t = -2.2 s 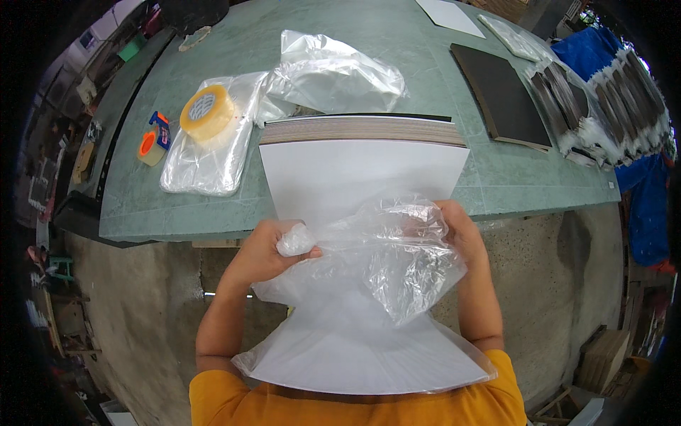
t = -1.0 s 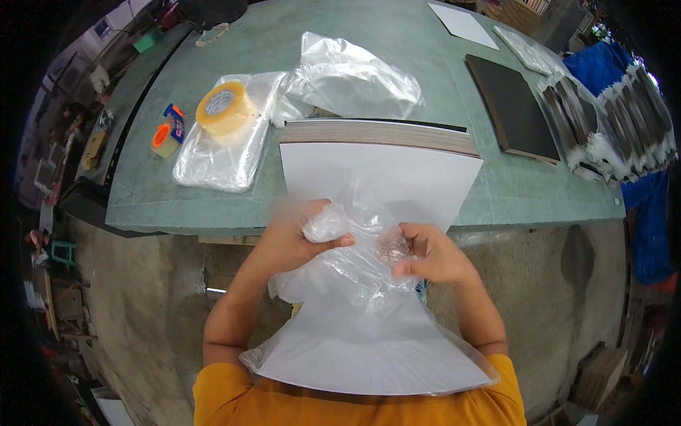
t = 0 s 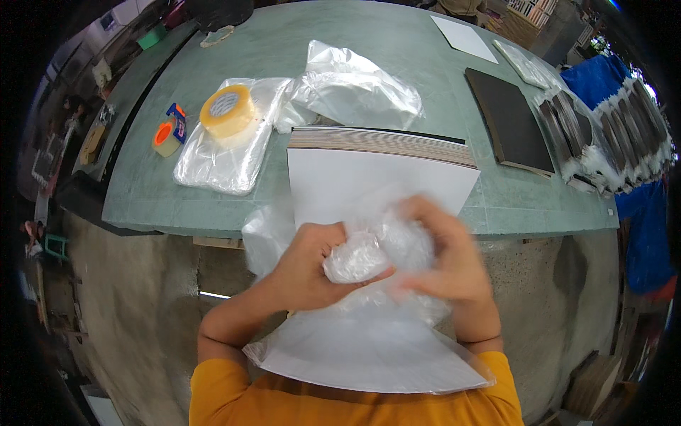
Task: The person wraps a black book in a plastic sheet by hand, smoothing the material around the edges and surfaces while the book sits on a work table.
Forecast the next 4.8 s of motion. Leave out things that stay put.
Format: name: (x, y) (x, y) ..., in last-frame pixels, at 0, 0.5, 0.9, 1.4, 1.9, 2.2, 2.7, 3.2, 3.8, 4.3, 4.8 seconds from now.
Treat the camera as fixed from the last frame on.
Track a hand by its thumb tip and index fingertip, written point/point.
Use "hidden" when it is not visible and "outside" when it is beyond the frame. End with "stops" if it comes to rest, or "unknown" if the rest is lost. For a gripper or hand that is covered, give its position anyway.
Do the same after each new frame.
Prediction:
thick book with black and white pages: (372, 234) (372, 234) (372, 234) (364, 242) (364, 260) (367, 268) (364, 265) (372, 240) stops
bunch of clear plastic bags: (351, 256) (279, 273) (244, 258) (264, 245) (260, 283) (280, 310) (265, 280) (396, 230) (359, 234) (357, 269) (375, 265)
clear plastic bag: hidden (394, 308) (357, 276) (377, 193) (368, 329) (369, 344) (362, 340) (373, 344) stops
left hand: (376, 279)/(378, 267) (300, 294)/(306, 279) (291, 304)/(286, 294) (264, 188)/(279, 147) (277, 305)/(290, 298) (302, 287)/(300, 280) (338, 322)/(336, 315) (371, 243)/(374, 173) (347, 239)/(356, 206) (300, 237)/(298, 217) (367, 264)/(382, 250)
right hand: (385, 271)/(386, 227) (429, 335)/(405, 323) (455, 278)/(440, 266) (485, 210)/(478, 173) (449, 305)/(433, 293) (419, 295)/(418, 291) (377, 344)/(362, 330) (384, 244)/(388, 210) (413, 254)/(415, 252) (411, 275)/(409, 269) (426, 253)/(419, 246)

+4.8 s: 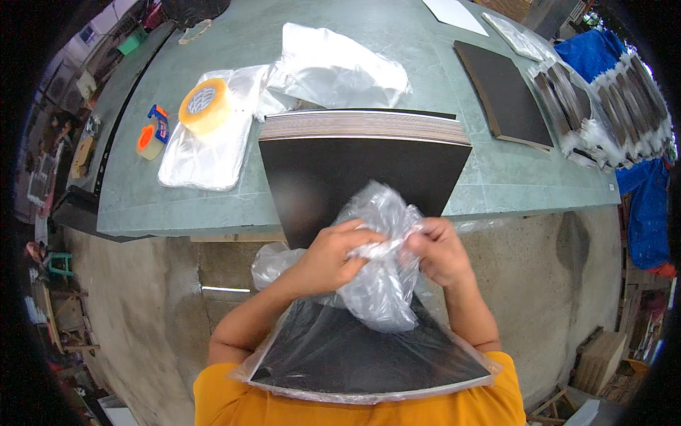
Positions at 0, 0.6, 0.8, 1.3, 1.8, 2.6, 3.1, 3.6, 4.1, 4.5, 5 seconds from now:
thick book with black and white pages: (364, 229) (364, 229) (364, 229) (364, 229) (364, 229) (356, 242) (360, 236) (366, 251) (361, 250) (362, 237) (362, 237)
bunch of clear plastic bags: (367, 256) (324, 258) (341, 247) (333, 264) (252, 305) (250, 234) (247, 274) (278, 300) (262, 286) (328, 245) (339, 252)
clear plastic bag: hidden hidden hidden hidden (404, 285) (309, 194) (360, 244) (372, 328) (369, 331) (363, 342) (363, 342)
left hand: (358, 255)/(373, 239) (342, 250)/(336, 237) (320, 239)/(314, 224) (371, 271)/(369, 242) (306, 293)/(318, 277) (222, 173)/(211, 137) (242, 246)/(252, 214) (301, 278)/(299, 272) (339, 306)/(331, 300) (331, 186)/(325, 196) (362, 256)/(350, 223)
right hand: (421, 240)/(413, 233) (394, 236)/(390, 241) (426, 219)/(418, 230) (413, 271)/(420, 205) (446, 297)/(409, 271) (461, 188)/(458, 154) (499, 252)/(492, 233) (424, 268)/(424, 263) (368, 321)/(356, 305) (375, 284)/(358, 263) (385, 248)/(388, 242)

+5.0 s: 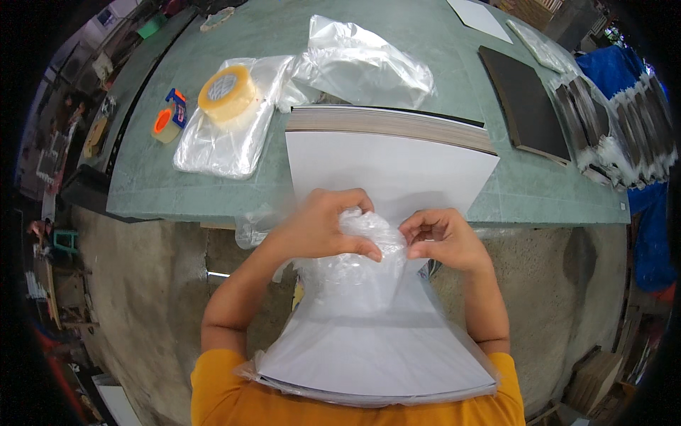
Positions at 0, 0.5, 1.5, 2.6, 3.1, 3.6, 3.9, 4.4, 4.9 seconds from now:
thick book with black and white pages: (378, 234) (378, 234) (378, 234) (378, 234) (378, 234) (373, 240) (372, 238) (363, 247) (379, 229)
bunch of clear plastic bags: (356, 250) (362, 249) (368, 259) (311, 263) (274, 255) (266, 232) (263, 242) (249, 259) (303, 263)
clear plastic bag: hidden hidden hidden (359, 309) (391, 200) (384, 193) (380, 285) (366, 337) (375, 345)
left hand: (380, 256)/(369, 221) (290, 212)/(284, 196) (358, 236)/(353, 235) (328, 311)/(324, 309) (278, 215)/(269, 205) (262, 199)/(279, 162) (285, 271)/(295, 262) (302, 319)/(307, 306) (388, 241)/(377, 245)
right hand: (403, 249)/(405, 243) (454, 232)/(453, 233) (438, 214)/(435, 239) (424, 315)/(414, 297) (500, 209)/(502, 188) (510, 225)/(510, 201) (448, 282)/(441, 277) (481, 308)/(458, 311) (361, 282)/(358, 275)

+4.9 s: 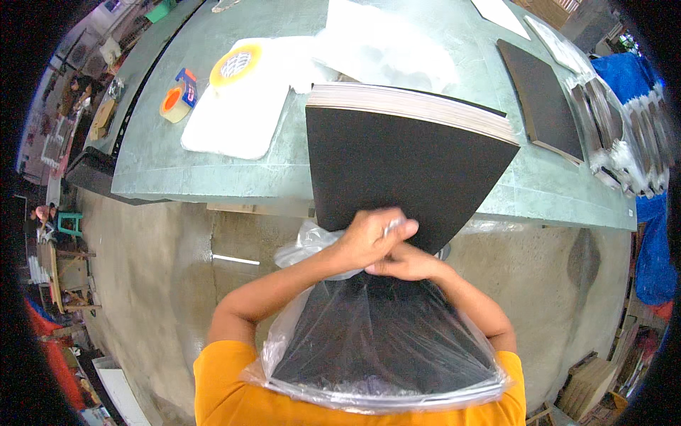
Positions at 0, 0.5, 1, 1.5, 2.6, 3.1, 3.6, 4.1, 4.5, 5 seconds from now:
thick book with black and white pages: (388, 208) (388, 208) (388, 208) (388, 208) (388, 208) (388, 208) (388, 208) (388, 208) (390, 225) (394, 222)
bunch of clear plastic bags: (314, 247) (377, 226) (377, 241) (374, 220) (363, 205) (380, 223) (303, 245) (256, 209) (314, 235) (261, 263)
clear plastic bag: hidden hidden hidden hidden hidden hidden (392, 244) (403, 242) (390, 159) (392, 251)
left hand: (404, 228)/(391, 232) (389, 226)/(383, 190) (373, 239)/(379, 190) (306, 195)/(306, 178) (302, 179)/(297, 177) (422, 233)/(410, 228) (341, 253)/(371, 223) (327, 283)/(329, 277) (274, 128)/(269, 98) (273, 230)/(293, 201)
right hand: (373, 269)/(369, 262) (407, 237)/(407, 206) (424, 241)/(420, 227) (468, 221)/(460, 222) (480, 220)/(471, 221) (452, 205)/(434, 189) (454, 298)/(437, 291) (497, 224)/(496, 212) (505, 184)/(502, 150) (519, 275)/(516, 253)

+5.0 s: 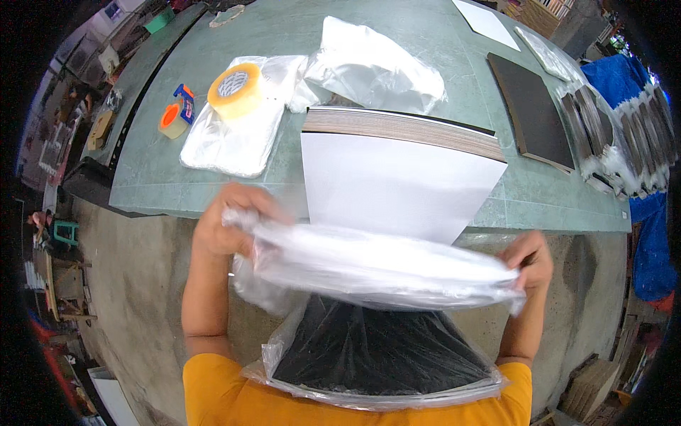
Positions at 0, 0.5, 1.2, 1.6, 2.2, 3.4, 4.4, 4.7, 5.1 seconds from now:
bunch of clear plastic bags: (261, 279) (284, 292) (320, 233) (361, 241) (354, 240) (355, 254) (282, 219) (275, 227) (287, 252)
clear plastic bag: (383, 266) (377, 339) (381, 346) stops
clear plastic bag: hidden hidden hidden hidden hidden (390, 277) (375, 179) (399, 198) (386, 286)
left hand: (271, 248)/(290, 221) (309, 272)/(309, 262) (405, 236)/(396, 235) (395, 211)/(387, 206) (383, 222)/(370, 208) (387, 214)/(391, 223) (263, 145)/(258, 108) (271, 191)/(294, 152) (304, 274)/(310, 269)
right hand: (508, 284)/(504, 263) (443, 269)/(440, 263) (374, 277)/(370, 267) (403, 266)/(398, 244) (405, 261)/(409, 249) (401, 323)/(399, 319) (493, 212)/(490, 169) (513, 227)/(514, 191) (439, 282)/(432, 273)

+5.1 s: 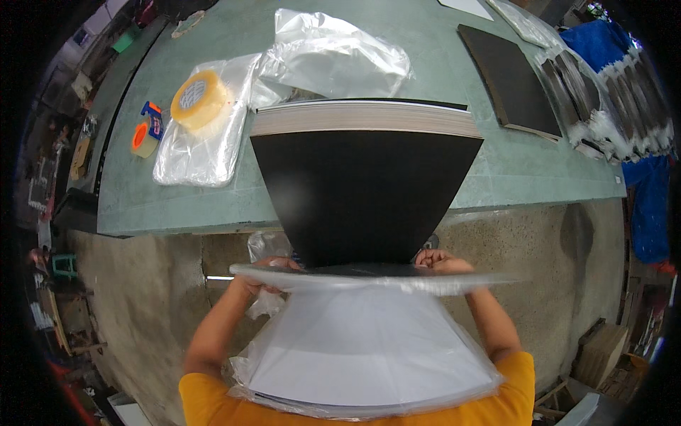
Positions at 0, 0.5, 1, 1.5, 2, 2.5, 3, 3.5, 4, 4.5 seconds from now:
thick book with black and white pages: (360, 240) (339, 250) (361, 239) (361, 239) (361, 239) (361, 239) (361, 239) (361, 239) (361, 239) (356, 249)
bunch of clear plastic bags: (269, 256) (254, 291) (324, 265) (339, 243) (357, 255) (327, 208) (421, 238) (334, 298) (392, 228) (368, 208)
clear plastic bag: (372, 280) (353, 341) (367, 360) stops
left hand: (288, 277)/(295, 270) (295, 379)/(316, 370) (395, 249)/(390, 237) (321, 205)/(309, 200) (279, 211)/(263, 198) (198, 151)/(197, 148) (382, 253)/(387, 221) (293, 341)/(310, 318) (277, 251)/(269, 250) (241, 206)/(253, 176)
right hand: (429, 269)/(421, 260) (458, 361)/(417, 363) (355, 274)/(355, 251) (387, 284)/(380, 257) (426, 234)/(428, 232) (442, 217)/(432, 236) (475, 248)/(429, 234) (429, 297)/(416, 282) (486, 189)/(489, 168) (505, 217)/(502, 189)

